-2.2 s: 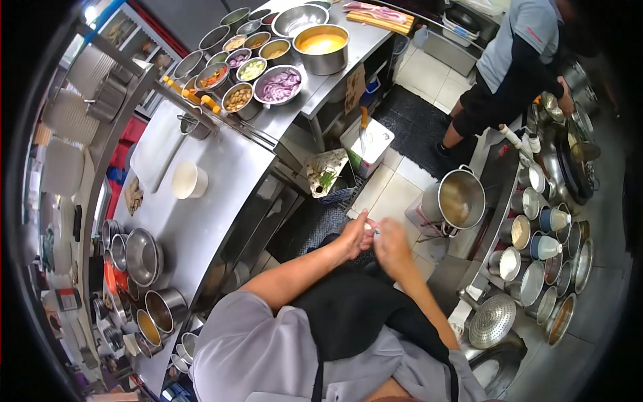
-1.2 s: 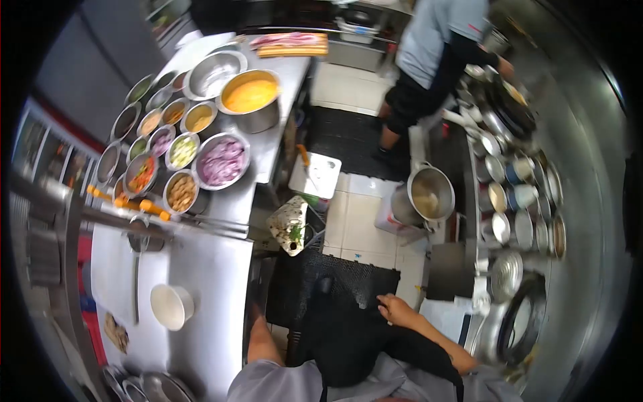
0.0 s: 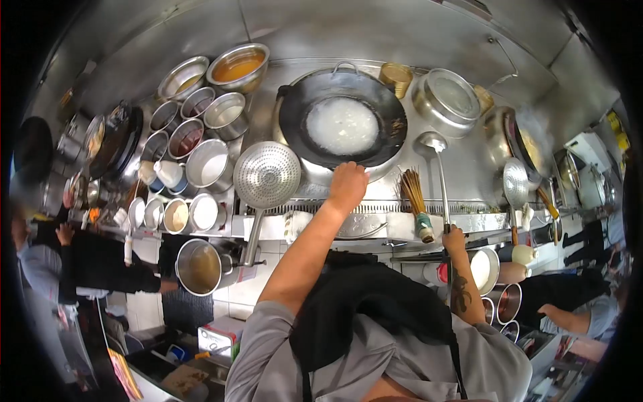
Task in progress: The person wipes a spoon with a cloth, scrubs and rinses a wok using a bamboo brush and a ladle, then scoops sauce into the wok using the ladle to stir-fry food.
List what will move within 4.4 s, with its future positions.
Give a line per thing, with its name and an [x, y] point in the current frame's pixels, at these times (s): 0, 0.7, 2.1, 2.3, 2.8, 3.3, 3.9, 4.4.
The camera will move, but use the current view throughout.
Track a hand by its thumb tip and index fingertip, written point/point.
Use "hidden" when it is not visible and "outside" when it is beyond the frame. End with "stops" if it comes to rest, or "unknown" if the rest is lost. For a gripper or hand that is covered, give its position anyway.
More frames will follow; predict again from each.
long-handled steel ladle: [443, 196] [459, 177] [425, 145] [409, 144] [463, 144] [442, 186] stops
bamboo wok brush: [416, 204] [416, 204] [416, 204] [416, 204] [416, 204] [418, 202] [412, 130] [332, 135]
left hand: [367, 175]/[360, 175] [366, 171]/[360, 175] [302, 297]/[301, 302] [300, 293]/[300, 300] [297, 290]/[297, 298] [299, 289]/[296, 295] [299, 296]/[300, 303] [307, 324]/[307, 326]
right hand: [447, 234]/[452, 229] [454, 212]/[455, 216] [462, 163]/[442, 161] [435, 155]/[421, 157] [459, 183]/[465, 166] [426, 219]/[433, 210] [438, 159]/[434, 140] [350, 136]/[347, 127]

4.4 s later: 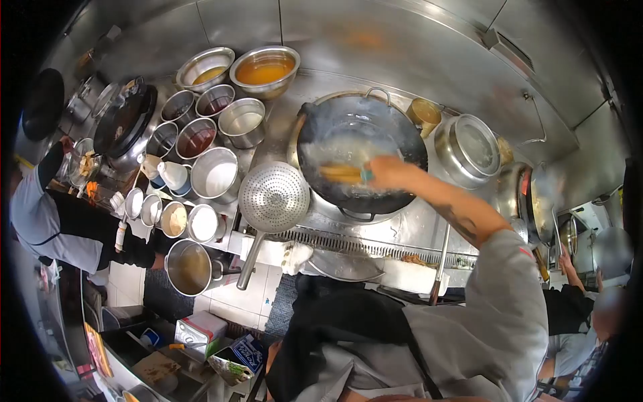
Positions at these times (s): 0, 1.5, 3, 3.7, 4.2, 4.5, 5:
bamboo wok brush: [351, 175] [338, 163] [411, 181] [351, 134] [390, 200] [425, 188] [418, 175]
left hand: [287, 345]/[287, 346] [281, 336]/[280, 335] [281, 345]/[281, 347] [277, 316]/[276, 320] [373, 226]/[375, 221] [367, 222]/[370, 217] [372, 229]/[372, 225]
right hand: [370, 185]/[368, 172] [348, 174]/[353, 169] [422, 185]/[427, 177] [359, 144]/[369, 142] [407, 211]/[411, 208] [438, 203]/[444, 195] [441, 189]/[447, 181]

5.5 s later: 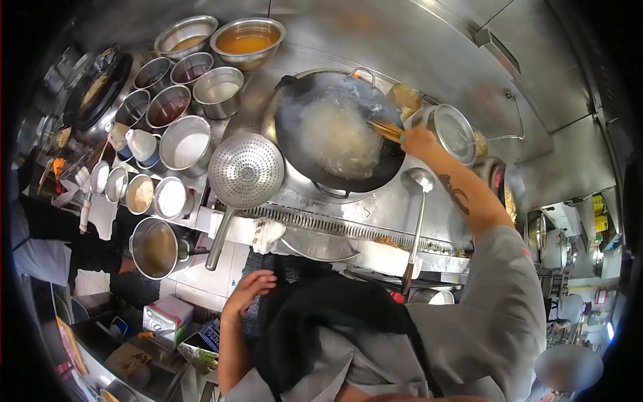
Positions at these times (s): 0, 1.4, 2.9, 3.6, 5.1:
bamboo wok brush: [392, 133] [378, 151] [354, 111] [352, 143] [338, 155]
left hand: [265, 280]/[271, 276] [242, 320]/[238, 313] [241, 329]/[239, 320] [244, 334]/[241, 326] [252, 337]/[251, 331]
right hand: [405, 151]/[408, 149] [390, 165]/[397, 161] [360, 118]/[366, 117] [367, 154]/[373, 151] [356, 166]/[361, 160]

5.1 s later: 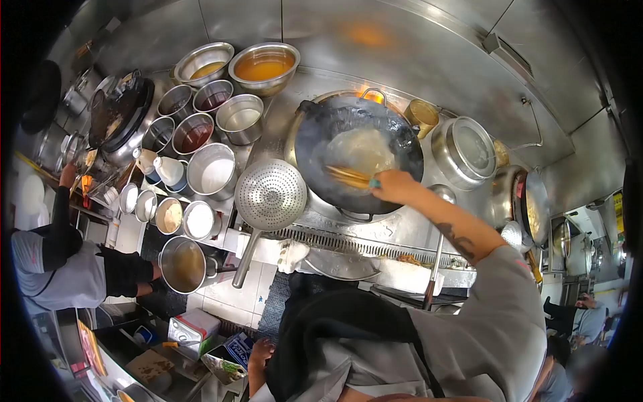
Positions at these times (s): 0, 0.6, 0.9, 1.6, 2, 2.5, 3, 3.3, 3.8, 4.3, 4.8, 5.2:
bamboo wok brush: [357, 179] [370, 156] [414, 160] [358, 180] [373, 185] [394, 154] [370, 168] [364, 192] [419, 171] [396, 146] [377, 168] [400, 168]
left hand: [275, 351]/[274, 345] [272, 343]/[271, 335] [270, 340]/[269, 332] [273, 347]/[273, 339] [269, 337]/[268, 328] [271, 340]/[272, 334] [272, 346]/[272, 338] [269, 338]/[269, 328] [267, 337]/[268, 329] [271, 345]/[271, 338] [278, 348]/[280, 343] [269, 340]/[269, 329]
right hand: [374, 190]/[379, 183] [378, 169]/[385, 166] [422, 175]/[427, 171] [379, 196]/[381, 193] [388, 198]/[396, 193] [403, 169]/[410, 167] [379, 178]/[386, 174] [380, 207]/[386, 201] [431, 189]/[435, 183] [405, 154]/[411, 151] [387, 180]/[392, 174] [408, 177]/[415, 173]

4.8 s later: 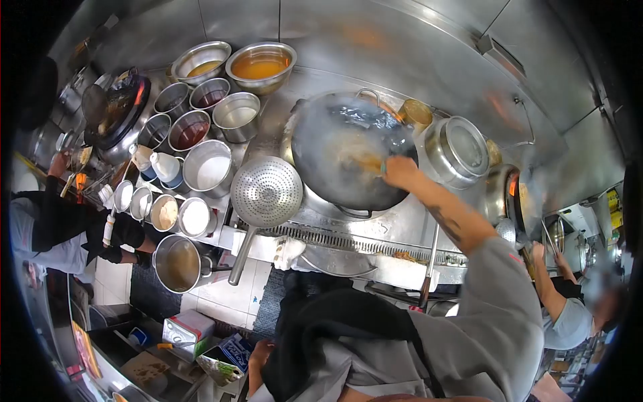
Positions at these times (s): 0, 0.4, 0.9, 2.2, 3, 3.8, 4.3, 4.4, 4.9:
bamboo wok brush: [373, 164] [395, 164] [368, 133] [357, 132] [409, 172] [345, 181] [400, 161] [394, 149] [340, 168]
left hand: [275, 347]/[276, 342] [265, 339]/[266, 328] [272, 348]/[272, 341] [272, 347]/[272, 341] [273, 343]/[276, 340] [379, 225]/[379, 216] [371, 218]/[365, 220] [370, 216]/[362, 218] [363, 218]/[360, 212]
right hand: [383, 176]/[387, 170] [404, 173]/[410, 169] [369, 141]/[377, 143] [365, 141]/[373, 138] [417, 184]/[422, 176] [362, 196]/[368, 189] [409, 168]/[414, 165] [405, 162]/[409, 159] [355, 182]/[357, 173]

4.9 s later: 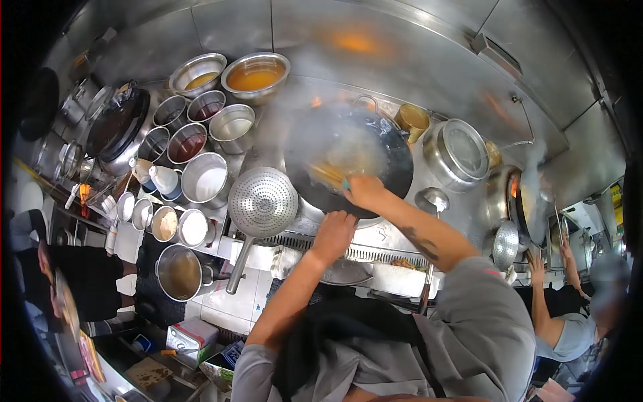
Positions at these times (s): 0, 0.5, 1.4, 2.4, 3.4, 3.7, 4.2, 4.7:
bamboo wok brush: [333, 178] [358, 183] [403, 179] [358, 193] [341, 145] [384, 209] [437, 238] [431, 263]
white cloth: [284, 262] [284, 262] [284, 262] [284, 262] [284, 262] [286, 260] [286, 255] [332, 218]
left hand: [355, 227]/[352, 222] [293, 298]/[288, 287] [277, 302]/[277, 295] [278, 311]/[277, 304] [281, 301]/[272, 283] [287, 278]/[272, 251] [293, 261]/[298, 249] [347, 210]/[346, 211]
right hand: [348, 191]/[350, 182] [371, 193]/[379, 187] [414, 188]/[421, 182] [375, 200]/[378, 194] [353, 162]/[355, 156] [400, 223]/[402, 217] [439, 262]/[436, 262] [437, 275]/[427, 278]

